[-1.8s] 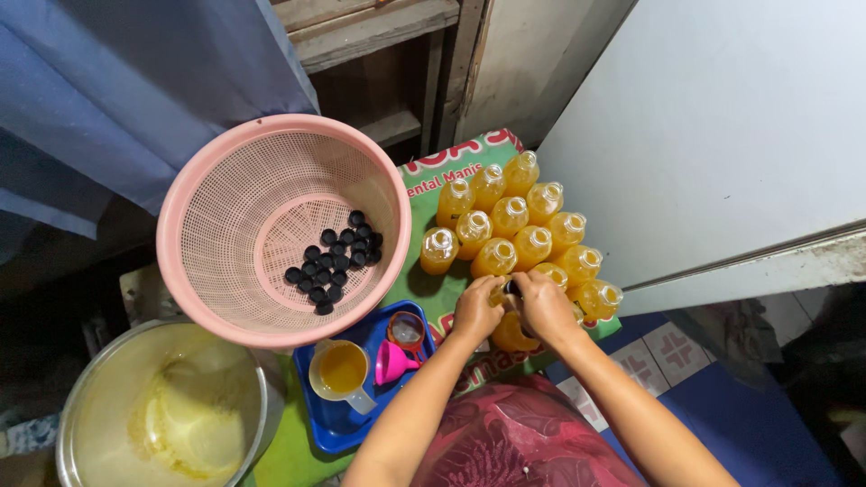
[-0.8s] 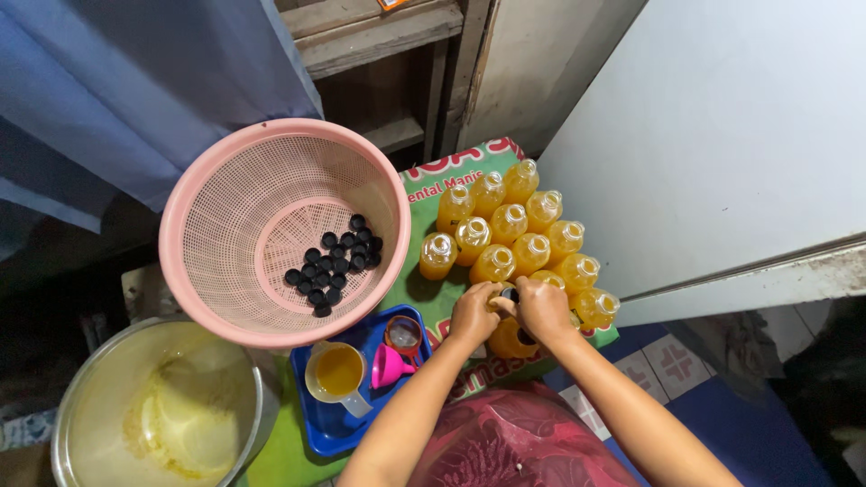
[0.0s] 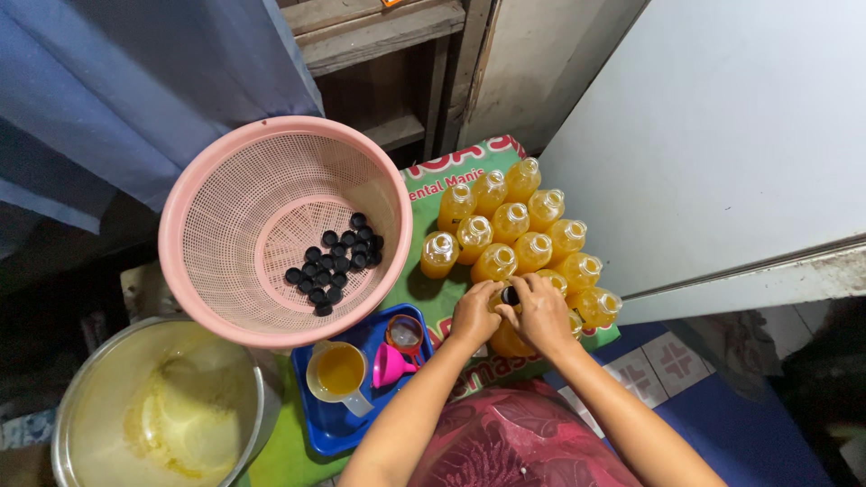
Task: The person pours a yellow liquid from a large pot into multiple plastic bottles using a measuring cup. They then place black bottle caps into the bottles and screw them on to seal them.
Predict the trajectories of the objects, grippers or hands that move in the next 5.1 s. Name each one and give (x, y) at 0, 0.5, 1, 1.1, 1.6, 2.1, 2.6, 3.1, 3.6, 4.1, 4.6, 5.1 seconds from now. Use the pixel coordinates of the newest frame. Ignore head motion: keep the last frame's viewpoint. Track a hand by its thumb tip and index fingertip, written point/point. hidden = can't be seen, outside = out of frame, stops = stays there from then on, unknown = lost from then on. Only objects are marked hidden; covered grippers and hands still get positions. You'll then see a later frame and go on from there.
handful of black bottle caps: hidden hidden hidden hidden hidden hidden hidden hidden hidden hidden (350, 252) (450, 309)
left hand: (497, 309)/(501, 284) (502, 317)/(498, 286) (397, 268)/(395, 260) (372, 260)/(365, 250) (359, 276)/(354, 253) (358, 285)/(359, 273) (346, 285)/(347, 284) (335, 276)/(331, 266) (349, 301)/(337, 273) (350, 302)/(352, 289) (339, 233)/(360, 232) (441, 282)/(459, 280)
right hand: (501, 308)/(512, 284) (508, 308)/(508, 283) (424, 278)/(416, 260) (402, 269)/(393, 253) (367, 263)/(365, 253) (361, 287)/(373, 266) (375, 290)/(369, 281) (361, 266)/(345, 251) (365, 283)/(358, 260) (374, 275)/(370, 272) (358, 258)/(350, 246) (476, 282)/(459, 281)

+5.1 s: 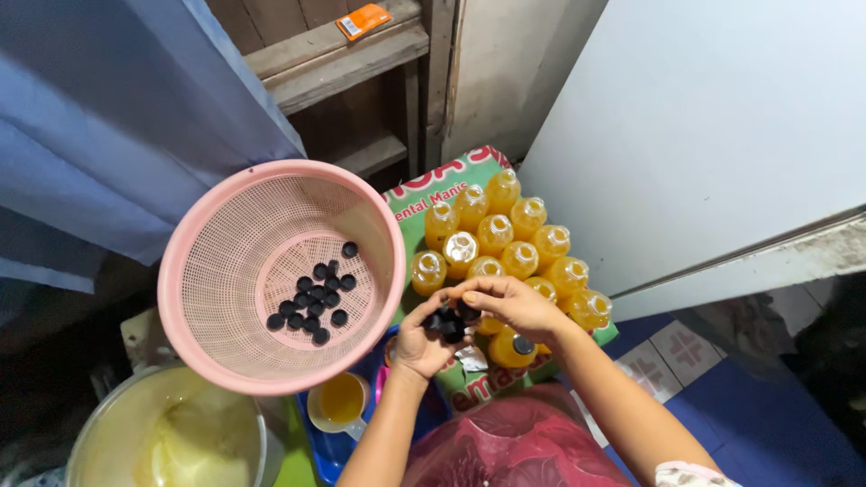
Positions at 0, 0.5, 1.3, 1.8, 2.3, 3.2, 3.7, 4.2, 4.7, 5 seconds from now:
handful of black bottle caps: (445, 325) (491, 345) (528, 349) hidden hidden hidden (530, 337) (520, 319) stops
black bottle cap: (468, 311) (558, 302) (581, 329) (568, 320) (571, 319) (573, 319) (571, 319) (569, 319) hidden hidden
left hand: (434, 299)/(451, 295) (497, 330)/(496, 317) (534, 360)/(539, 340) (538, 356)/(546, 338) (547, 343)/(541, 336) (538, 350)/(546, 324) (544, 306)/(554, 297) (528, 326)/(524, 297) stops
right hand: (466, 297)/(450, 296) (577, 292)/(559, 286) (580, 340)/(580, 315) (579, 334)/(565, 311) (569, 328)/(568, 306) (569, 332)/(580, 307) (544, 340)/(550, 312) (567, 296)/(576, 284) (555, 298)/(552, 270) (557, 293)/(550, 271)

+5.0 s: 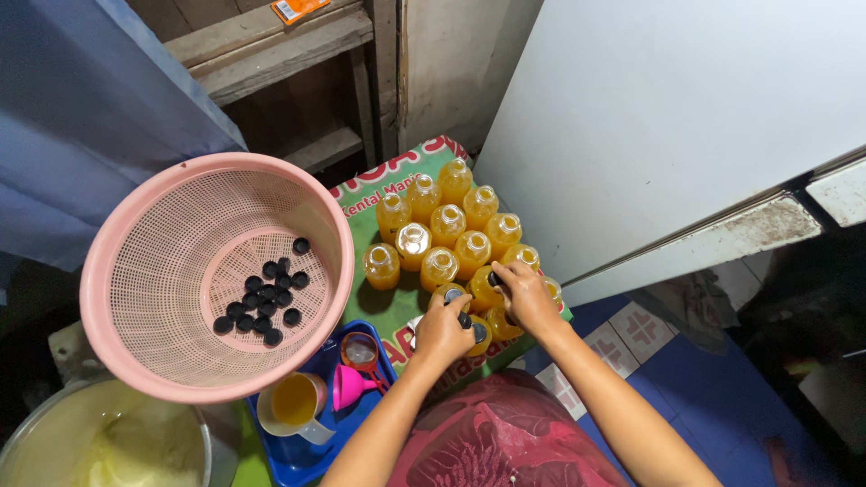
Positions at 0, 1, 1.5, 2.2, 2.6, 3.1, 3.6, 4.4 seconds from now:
handful of black bottle caps: (464, 321) hidden hidden hidden hidden hidden hidden (433, 275)
left hand: (473, 327)/(468, 296) (476, 310)/(471, 288) (465, 295)/(463, 290) (469, 306)/(467, 291) (470, 306)/(468, 290) (470, 309)/(468, 292) (470, 308)/(468, 292) (453, 274)/(449, 252)
right hand: (500, 287)/(492, 264) (490, 291)/(494, 264) (496, 291)/(493, 269) (504, 289)/(492, 269) (507, 291)/(492, 275) (500, 286)/(495, 270) (495, 293)/(491, 262) (472, 304)/(481, 277)

